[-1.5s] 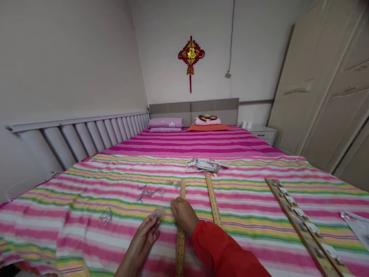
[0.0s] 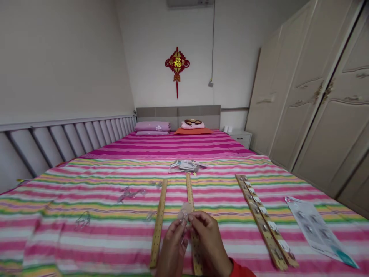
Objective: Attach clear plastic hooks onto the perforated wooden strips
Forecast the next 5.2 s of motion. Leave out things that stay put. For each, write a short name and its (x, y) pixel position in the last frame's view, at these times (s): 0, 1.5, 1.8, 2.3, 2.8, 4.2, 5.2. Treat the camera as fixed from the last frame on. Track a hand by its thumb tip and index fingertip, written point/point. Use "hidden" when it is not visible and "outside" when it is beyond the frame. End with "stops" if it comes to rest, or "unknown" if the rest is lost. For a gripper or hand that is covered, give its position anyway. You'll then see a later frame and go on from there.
clear plastic adhesive hook: (150, 216) (150, 216) (150, 216) (150, 216) (150, 216) (146, 215) (196, 243)
left hand: (186, 221)/(183, 219) (193, 211)/(192, 209) (192, 212)/(191, 210) (191, 212)/(189, 211) (190, 213)/(187, 211) (150, 215)/(146, 209) (193, 243)/(200, 230)
right hand: (189, 215)/(189, 218) (197, 210)/(199, 212) (197, 210)/(199, 212) (196, 210)/(199, 213) (195, 210)/(197, 212) (205, 217)/(204, 217) (202, 237)/(201, 246)

